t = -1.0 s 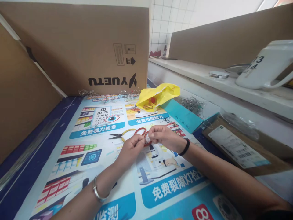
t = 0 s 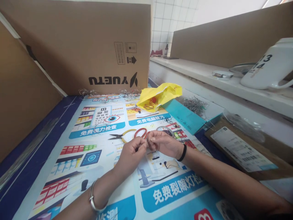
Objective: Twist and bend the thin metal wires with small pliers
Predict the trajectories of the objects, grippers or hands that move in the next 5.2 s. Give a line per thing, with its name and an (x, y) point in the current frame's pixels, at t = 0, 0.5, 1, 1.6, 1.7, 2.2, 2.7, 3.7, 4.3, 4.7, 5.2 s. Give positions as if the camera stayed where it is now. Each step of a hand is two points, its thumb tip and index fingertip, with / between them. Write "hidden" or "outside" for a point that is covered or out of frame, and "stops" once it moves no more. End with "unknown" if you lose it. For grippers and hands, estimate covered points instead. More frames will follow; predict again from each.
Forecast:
left hand: (146, 145)/(147, 149) (146, 144)/(147, 149) (145, 144)/(145, 148) (144, 145)/(145, 148) (144, 145)/(145, 148) (144, 144)/(145, 148) (144, 145)/(145, 148) (135, 136)/(138, 139) (135, 137)/(138, 140) stops
right hand: (151, 139)/(152, 142) (150, 139)/(151, 142) (149, 137)/(151, 142) (149, 138)/(151, 140) (150, 138)/(151, 140) (150, 138)/(151, 141) (150, 138)/(150, 140) (139, 129)/(140, 131) stops

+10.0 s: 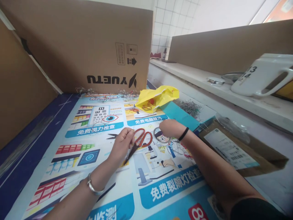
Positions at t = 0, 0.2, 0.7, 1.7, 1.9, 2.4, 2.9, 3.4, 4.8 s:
thin silver metal wire: (135, 134) (136, 135) (138, 136) (144, 139) (144, 139) (129, 151) (121, 149) (116, 165) (118, 164)
left hand: (134, 131)/(134, 137) (135, 132)/(135, 138) (138, 135)/(138, 140) (142, 140)/(144, 146) (142, 139)/(144, 146) (129, 128)/(128, 133) (105, 161)/(103, 162) (106, 171)/(104, 179) (109, 169)/(104, 180)
right hand: (164, 132)/(163, 131) (163, 131)/(162, 131) (162, 130)/(162, 132) (147, 136)/(146, 136) (147, 136)/(145, 136) (142, 132)/(143, 134) (133, 149)/(133, 150) (129, 163)/(126, 165) (129, 163)/(124, 164)

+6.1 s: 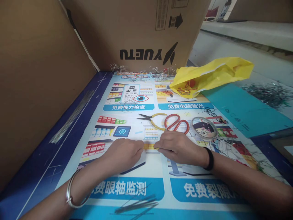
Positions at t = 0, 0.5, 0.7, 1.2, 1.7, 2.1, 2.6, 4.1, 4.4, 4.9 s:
thin silver metal wire: (149, 146) (146, 145) (141, 144) (141, 144) (142, 144) (142, 144) (142, 144) (140, 134) stops
left hand: (141, 148)/(137, 155) (137, 146)/(130, 153) (127, 142)/(121, 149) (128, 141)/(121, 148) (129, 141)/(122, 148) (128, 141)/(122, 148) (127, 142)/(122, 149) (135, 131)/(137, 136) (137, 133)/(137, 134) (139, 135)/(137, 136)
right hand: (160, 148)/(155, 148) (160, 148)/(155, 148) (160, 148)/(155, 148) (160, 148)/(154, 148) (160, 148)/(154, 148) (160, 149)/(155, 148) (160, 149)/(154, 148) (201, 121)/(203, 126) (208, 121)/(208, 123) (206, 122)/(203, 123)

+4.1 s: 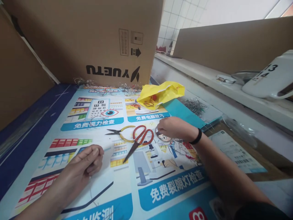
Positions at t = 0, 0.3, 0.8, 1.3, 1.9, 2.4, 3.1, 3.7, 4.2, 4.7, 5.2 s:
thin silver metal wire: (105, 151) (107, 150) (108, 151) (110, 153) (130, 149) (129, 150) (119, 143) (115, 153) (117, 155) stops
left hand: (99, 149)/(103, 154) (102, 151)/(103, 152) (104, 152)/(103, 154) (107, 151)/(107, 153) (128, 150)/(128, 155) (128, 152)/(129, 155) (110, 141)/(109, 143) (97, 165)/(97, 170) (101, 165)/(101, 171) stops
right hand: (160, 129)/(162, 133) (166, 127)/(167, 129) (165, 128)/(164, 129) (152, 127)/(153, 129) (136, 142)/(137, 146) (132, 146)/(132, 149) (132, 145)/(133, 148) (129, 151)/(131, 153) stops

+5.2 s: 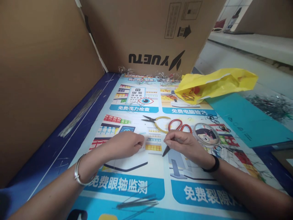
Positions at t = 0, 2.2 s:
left hand: (140, 145)/(138, 150) (97, 114)/(96, 111)
right hand: (167, 142)/(167, 144) (187, 124)/(183, 126)

